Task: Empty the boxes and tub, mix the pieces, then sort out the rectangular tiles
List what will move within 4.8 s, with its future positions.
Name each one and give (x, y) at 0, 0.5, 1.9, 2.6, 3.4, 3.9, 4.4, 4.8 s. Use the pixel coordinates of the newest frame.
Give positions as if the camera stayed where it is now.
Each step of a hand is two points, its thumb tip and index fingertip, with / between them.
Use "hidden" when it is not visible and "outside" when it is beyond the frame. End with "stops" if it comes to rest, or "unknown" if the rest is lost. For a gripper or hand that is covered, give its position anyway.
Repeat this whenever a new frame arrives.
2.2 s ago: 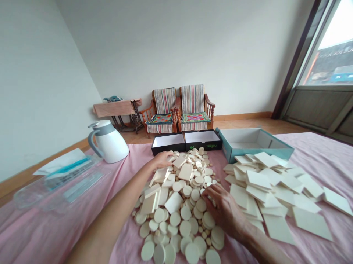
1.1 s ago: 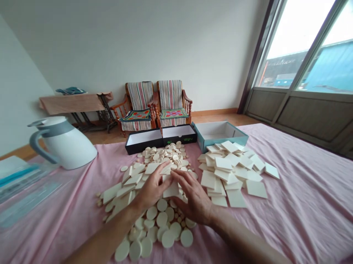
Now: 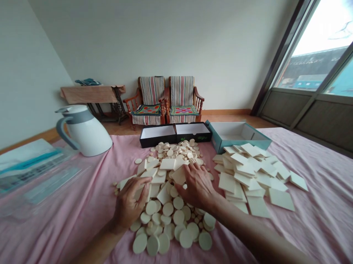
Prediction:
rectangular wooden tile: (179, 175) (229, 153) hidden hidden hidden hidden hidden hidden
rectangular wooden tile: (179, 163) (179, 163) (223, 151) hidden hidden hidden hidden hidden
rectangular wooden tile: (167, 164) (167, 164) (167, 164) (170, 164) (258, 159) hidden hidden hidden
rectangular wooden tile: (159, 177) (159, 177) (159, 177) (159, 177) (159, 177) (159, 177) (158, 180) (175, 163)
left hand: (147, 186)/(151, 182) (145, 183)/(148, 179) (140, 182)/(144, 179) (139, 183)/(143, 180) (141, 181)/(143, 177) (139, 181)/(142, 178) stops
right hand: (177, 185)/(183, 175) (227, 158)/(231, 149) (216, 150)/(218, 143) (172, 170)/(173, 163) (258, 161)/(264, 155) (242, 157)/(242, 152) (160, 188)/(161, 172) (182, 172)/(177, 162)

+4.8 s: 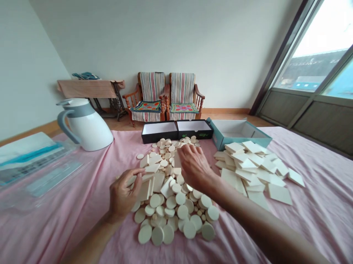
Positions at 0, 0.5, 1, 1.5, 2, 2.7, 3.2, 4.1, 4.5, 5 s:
rectangular wooden tile: (178, 158) (267, 158) hidden hidden hidden hidden hidden hidden hidden hidden
rectangular wooden tile: (167, 188) (167, 188) (167, 188) (167, 187) (186, 169) hidden hidden hidden hidden hidden
rectangular wooden tile: (152, 169) (152, 169) (152, 169) (152, 169) (152, 169) (152, 169) (149, 168) (239, 152) hidden hidden
left hand: (140, 175)/(144, 172) (142, 174)/(144, 171) (141, 174)/(144, 171) (141, 175)/(145, 172) (142, 175)/(144, 172) (140, 174)/(143, 171) (134, 172)/(138, 168) stops
right hand: (185, 166)/(180, 157) (258, 160)/(269, 153) (239, 157)/(237, 151) (170, 194)/(168, 188) (195, 168)/(193, 168) (214, 157)/(209, 156) (150, 175)/(154, 169) (231, 152)/(232, 147) (221, 184)/(222, 189) (222, 181)/(222, 186)

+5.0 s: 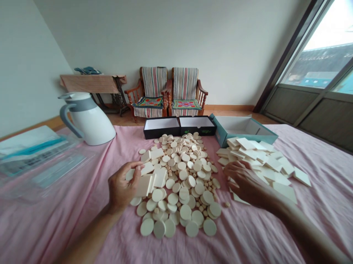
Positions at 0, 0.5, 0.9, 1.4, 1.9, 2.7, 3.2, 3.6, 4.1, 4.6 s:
black shoebox lid: (162, 127) (162, 127) (162, 127) (162, 127) (162, 127) (162, 126) (155, 128) stops
pile of mixed wooden discs and beads: (179, 183) (179, 184) (178, 184) (175, 186) (174, 177) (174, 177) (174, 177) (174, 177) (173, 167) (171, 174)
left hand: (139, 167)/(142, 164) (141, 168)/(144, 162) (146, 168)/(148, 165) (145, 167)/(146, 164) (148, 167)/(150, 164) (164, 132)/(163, 128) (156, 136)/(155, 133) (154, 132)/(154, 135) (184, 140)/(184, 138) (174, 145)/(174, 146)
right hand: (225, 178)/(225, 182) (193, 158)/(199, 148) (187, 155)/(193, 146) (169, 161)/(173, 148) (190, 132)/(192, 134) (190, 143)/(192, 144) (184, 140)/(187, 139) (185, 133)/(185, 136) (184, 141)/(184, 140) (176, 145)/(173, 144)

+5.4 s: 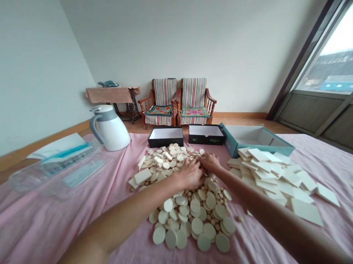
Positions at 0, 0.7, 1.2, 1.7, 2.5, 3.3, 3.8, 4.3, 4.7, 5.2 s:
rectangular wooden tile: hidden hidden hidden hidden hidden (178, 152) (236, 153) (246, 151) hidden hidden
left hand: (206, 179)/(204, 173) (166, 159)/(166, 159) (210, 205)/(209, 186) (206, 200)/(207, 190) (171, 187)/(172, 173) (169, 183)/(171, 174) (168, 182)/(171, 174) (169, 181)/(171, 174) (165, 182)/(168, 175) (182, 207)/(185, 190)
right hand: (200, 157)/(202, 158) (176, 160)/(176, 155) (199, 152)/(195, 149) (190, 154)/(185, 154) (182, 155)/(178, 147) (184, 156)/(181, 148) (239, 159)/(239, 148) (224, 162)/(221, 160) (190, 171)/(186, 164) (224, 195)/(214, 183)

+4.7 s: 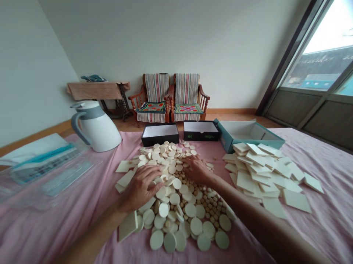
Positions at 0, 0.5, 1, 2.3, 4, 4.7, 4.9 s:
pile of mixed wooden discs and beads: (176, 194) (178, 192) (175, 191) (164, 191) hidden (162, 189) (160, 191)
left hand: (161, 182)/(164, 175) (181, 208)/(182, 191) (222, 239)/(224, 221) (154, 170)/(159, 164) unknown
right hand: (186, 169)/(182, 162) (222, 192)/(211, 180) (219, 191)/(209, 180) (160, 176)/(156, 162) (195, 179)/(191, 175) (194, 183)/(190, 173) (188, 188)/(188, 170)

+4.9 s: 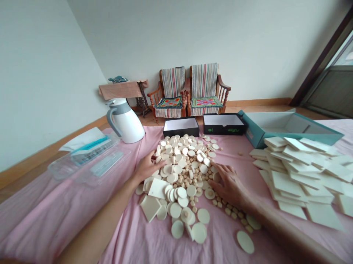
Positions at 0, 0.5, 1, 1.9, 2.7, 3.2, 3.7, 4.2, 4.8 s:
pile of mixed wooden discs and beads: (182, 180) (186, 180) (188, 179) (184, 179) (182, 173) (184, 172) (183, 179) stops
rectangular wooden tile: hidden (189, 149) (206, 151) (206, 151) (223, 157) (309, 134) hidden hidden hidden
rectangular wooden tile: hidden hidden (178, 165) (178, 165) (178, 165) (178, 165) (174, 164) (170, 164) (299, 139)
left hand: (165, 162)/(161, 153) (187, 154)/(188, 145) (209, 192)/(212, 181) (229, 188)/(236, 185) (205, 224)/(217, 205) (204, 208)/(212, 196) (180, 177)/(190, 166) (162, 164)/(168, 156) (164, 164)/(170, 159)
right hand: (211, 180)/(210, 163) (211, 180)/(209, 164) (221, 149)/(222, 144) (238, 165)/(234, 163) (227, 163)/(224, 155) (304, 140)/(312, 134) (204, 168)/(199, 161) (175, 169)/(167, 161) (289, 141)/(296, 135)

